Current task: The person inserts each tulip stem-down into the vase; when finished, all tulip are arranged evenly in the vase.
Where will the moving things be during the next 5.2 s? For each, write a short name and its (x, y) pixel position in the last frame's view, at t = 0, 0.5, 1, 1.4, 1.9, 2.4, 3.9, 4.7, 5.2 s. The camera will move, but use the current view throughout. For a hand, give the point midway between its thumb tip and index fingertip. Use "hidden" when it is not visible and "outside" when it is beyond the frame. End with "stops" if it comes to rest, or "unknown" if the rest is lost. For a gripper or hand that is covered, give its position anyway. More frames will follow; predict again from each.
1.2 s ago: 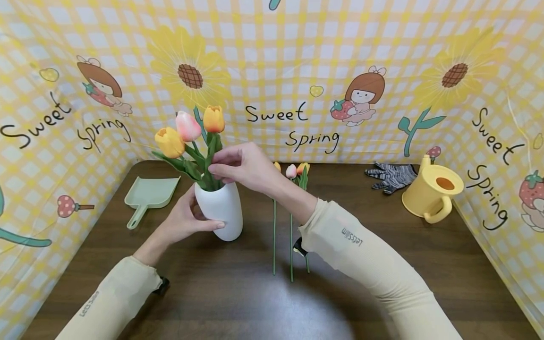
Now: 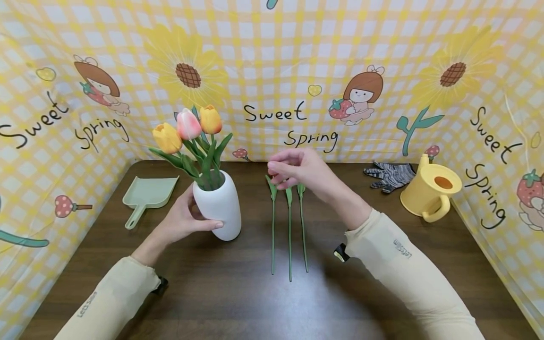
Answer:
yellow-orange tulip: (302, 213) (302, 213) (302, 213) (302, 213) (302, 213) (304, 214) (309, 216) (327, 191) (337, 185)
right hand: (260, 166) (291, 180) (298, 197) (293, 205) (290, 211) (289, 211) (294, 208) (314, 184) (322, 184)

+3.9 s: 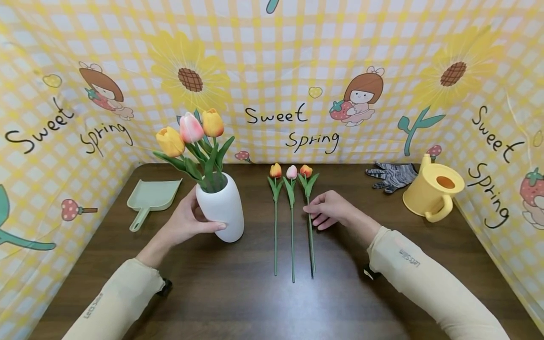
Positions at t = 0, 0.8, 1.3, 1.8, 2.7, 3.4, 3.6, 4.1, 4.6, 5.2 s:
yellow-orange tulip: (309, 216) (326, 191) (335, 186) (336, 183) (333, 144) (313, 136) (308, 134) (290, 133) (274, 140) (251, 145)
right hand: (296, 209) (316, 185) (324, 185) (324, 184) (315, 150) (287, 143) (280, 144) (264, 144) (249, 156) (234, 157)

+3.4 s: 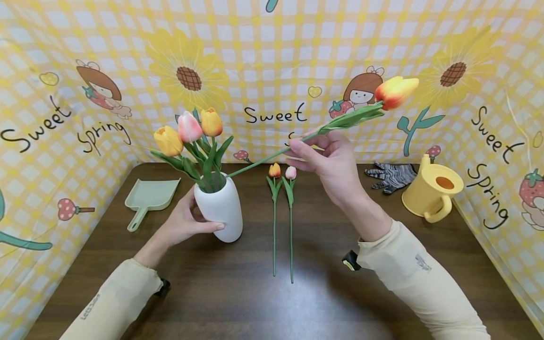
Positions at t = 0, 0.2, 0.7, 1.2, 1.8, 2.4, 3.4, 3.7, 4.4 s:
yellow-orange tulip: (313, 136) (307, 134) (289, 133) (273, 140) (250, 145) (233, 152) (223, 166) stops
right hand: (286, 143) (279, 144) (263, 144) (248, 156) (233, 156) (223, 161) (227, 170) (239, 171) (275, 176)

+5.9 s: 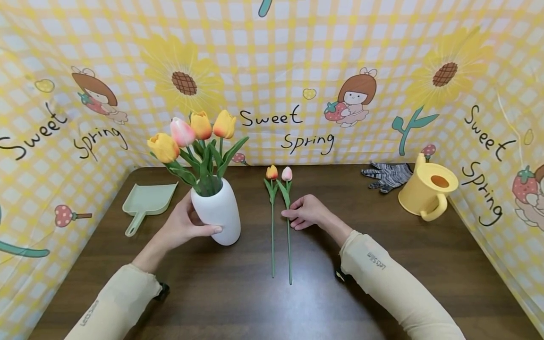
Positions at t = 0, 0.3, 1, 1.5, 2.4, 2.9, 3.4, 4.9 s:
pink tulip: (288, 222) (288, 222) (288, 222) (288, 223) (288, 224) (289, 224) (293, 225) (304, 199)
right hand: (277, 211) (276, 213) (276, 215) (277, 216) (278, 215) (279, 216) (282, 214) (293, 199)

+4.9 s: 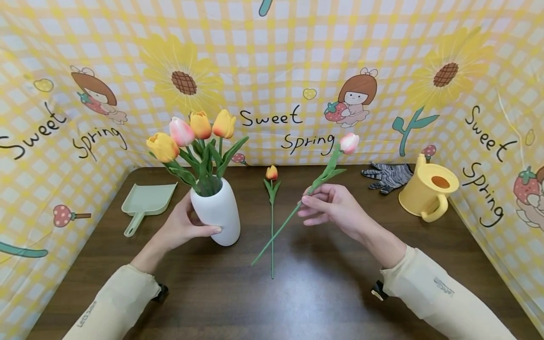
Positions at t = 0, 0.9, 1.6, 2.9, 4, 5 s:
pink tulip: (304, 199) (322, 183) (324, 168) (305, 153) (286, 155) (253, 150)
right hand: (293, 199) (306, 185) (307, 170) (285, 157) (263, 161) (231, 160)

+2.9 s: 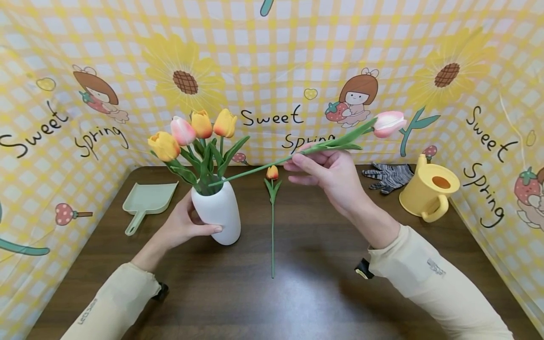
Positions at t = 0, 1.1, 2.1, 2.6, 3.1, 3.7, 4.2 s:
pink tulip: (306, 153) (286, 155) (254, 150) (238, 161) (230, 165) stops
right hand: (286, 157) (264, 161) (232, 159) (223, 170) (222, 176) (227, 182) (250, 191)

